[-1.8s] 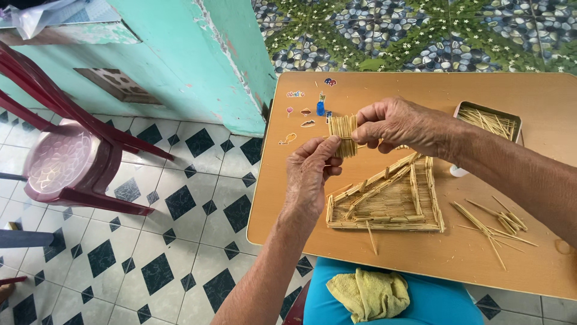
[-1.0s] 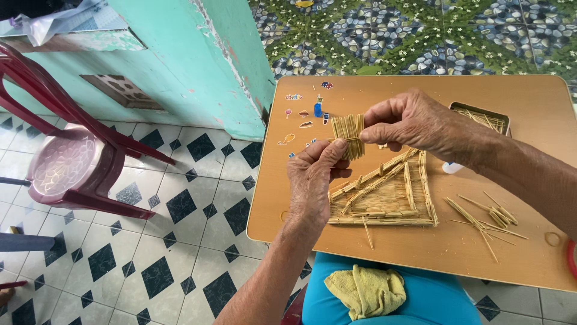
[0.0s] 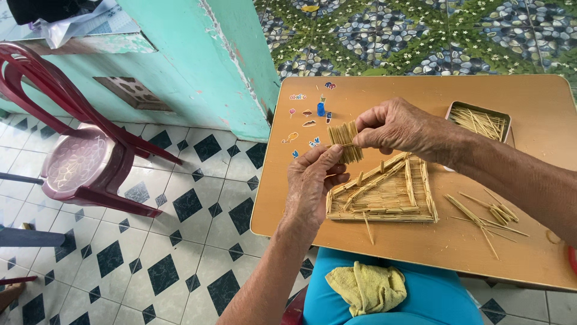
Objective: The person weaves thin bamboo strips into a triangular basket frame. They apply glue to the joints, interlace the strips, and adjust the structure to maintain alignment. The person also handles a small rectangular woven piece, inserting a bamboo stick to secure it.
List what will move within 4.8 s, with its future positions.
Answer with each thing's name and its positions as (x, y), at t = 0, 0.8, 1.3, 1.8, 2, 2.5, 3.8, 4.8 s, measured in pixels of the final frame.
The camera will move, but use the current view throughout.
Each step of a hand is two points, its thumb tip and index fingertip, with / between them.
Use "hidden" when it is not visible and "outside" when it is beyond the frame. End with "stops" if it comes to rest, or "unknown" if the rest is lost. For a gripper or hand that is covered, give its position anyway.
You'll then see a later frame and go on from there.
small rectangular bamboo stick panel: (345, 143) (345, 143) (341, 143) (337, 144) (334, 149) (329, 162) (333, 170) (331, 171)
left hand: (342, 145)/(340, 152) (337, 147)/(337, 146) (330, 148)/(331, 143) (329, 149)/(330, 143) (327, 153)/(326, 146) (321, 166)/(322, 162) (325, 174)/(326, 172) (324, 177)/(322, 177)
right hand: (361, 143)/(352, 142) (357, 143)/(351, 144) (353, 142)/(347, 143) (345, 145)/(342, 141) (346, 149)/(341, 143) (337, 160)/(330, 156) (343, 168)/(334, 167) (340, 164)/(332, 165)

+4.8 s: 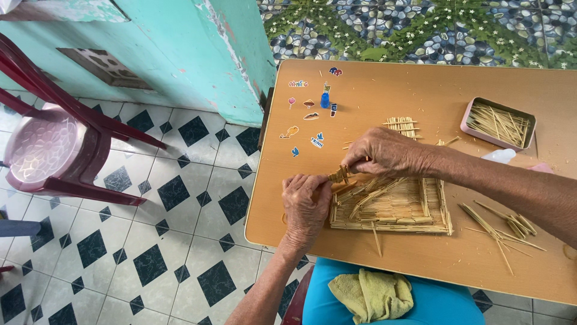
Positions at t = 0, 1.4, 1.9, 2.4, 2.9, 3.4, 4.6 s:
left hand: (329, 182)/(328, 183) (325, 171)/(326, 171) (329, 166)/(323, 174) (325, 169)/(321, 172) (327, 170)/(321, 172) (326, 172)/(329, 155) (327, 168)/(331, 166)
right hand: (349, 169)/(340, 170) (347, 157)/(344, 156) (329, 163)/(324, 163) (334, 155)/(328, 158) (340, 159)/(341, 159) (338, 158)/(342, 158) (340, 149)/(332, 154)

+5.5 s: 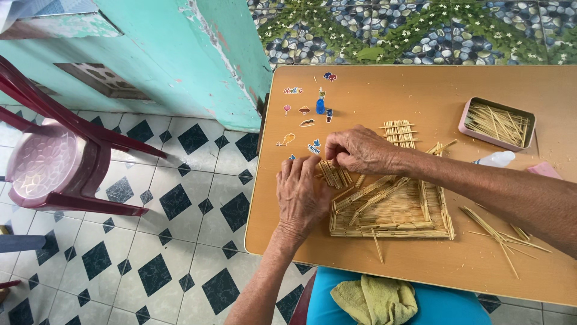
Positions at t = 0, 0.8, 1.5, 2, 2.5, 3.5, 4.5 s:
left hand: (320, 186)/(320, 159) (331, 190)/(325, 153) (324, 185)/(323, 156) (319, 187)/(323, 156) (318, 180)/(324, 156) (327, 186)/(321, 180) (319, 184)/(318, 180)
right hand: (339, 156)/(330, 160) (348, 146)/(334, 148) (341, 164)/(332, 164) (340, 177)/(341, 170) (338, 168)/(335, 170) (344, 171)/(345, 171) (348, 153)/(350, 157)

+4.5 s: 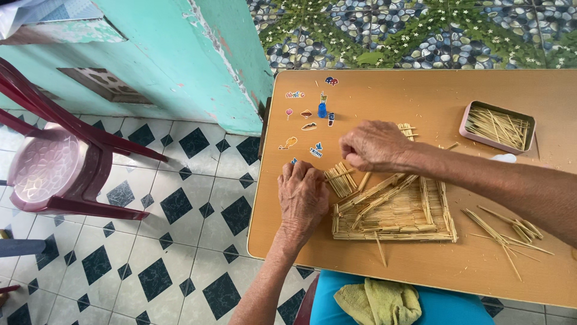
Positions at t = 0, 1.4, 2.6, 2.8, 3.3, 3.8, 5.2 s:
left hand: (322, 187)/(320, 183) (326, 187)/(330, 173) (356, 222)/(356, 200) (342, 222)/(346, 202) (355, 196)/(365, 188) (363, 190)/(365, 191) (372, 193)/(367, 196)
right hand: (350, 156)/(352, 160) (370, 159)/(366, 163) (395, 202)/(400, 199) (388, 205)/(394, 203) (380, 200)/(379, 194) (373, 198)/(372, 189) (388, 218)/(379, 203)

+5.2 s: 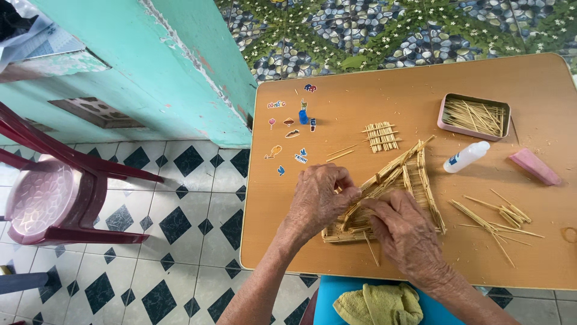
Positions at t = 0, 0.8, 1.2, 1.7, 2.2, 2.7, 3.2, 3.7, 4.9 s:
left hand: (354, 192)/(350, 196) (355, 190)/(353, 193) (356, 193)/(353, 195) (356, 193)/(355, 196) (359, 183)/(358, 187) (357, 195)/(360, 197) (355, 194)/(358, 197) (355, 195)/(358, 197) (355, 166)/(352, 138)
right hand: (372, 215)/(362, 201) (363, 202)/(370, 193) (354, 198)/(364, 193) (354, 198)/(365, 198) (357, 201)/(363, 202) (360, 202)/(365, 202) (365, 203)/(368, 201) (362, 202)/(365, 202) (351, 200)/(357, 196)

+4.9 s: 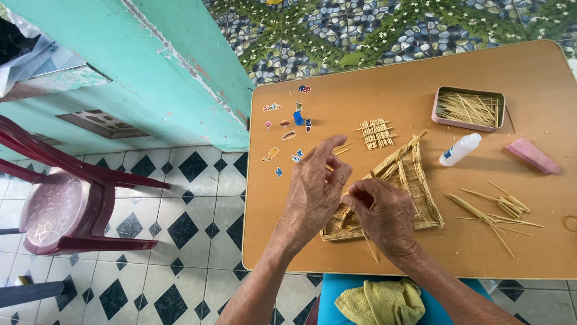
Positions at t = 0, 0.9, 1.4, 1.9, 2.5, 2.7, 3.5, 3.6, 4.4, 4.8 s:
left hand: (345, 164)/(341, 137) (354, 173)/(359, 153) (349, 166)/(357, 153) (350, 172)/(352, 161) (350, 191)/(354, 187) (350, 193)/(357, 194) (344, 189)/(358, 192) (345, 190)/(356, 194) (348, 196)/(358, 197) (345, 197)/(356, 180)
right hand: (346, 198)/(352, 194) (352, 199)/(360, 191) (354, 196)/(358, 189) (354, 196)/(355, 191) (356, 196)/(356, 191) (357, 199)/(357, 194) (362, 201)/(364, 193) (362, 201)/(362, 194) (361, 197)/(362, 193) (358, 200)/(361, 198)

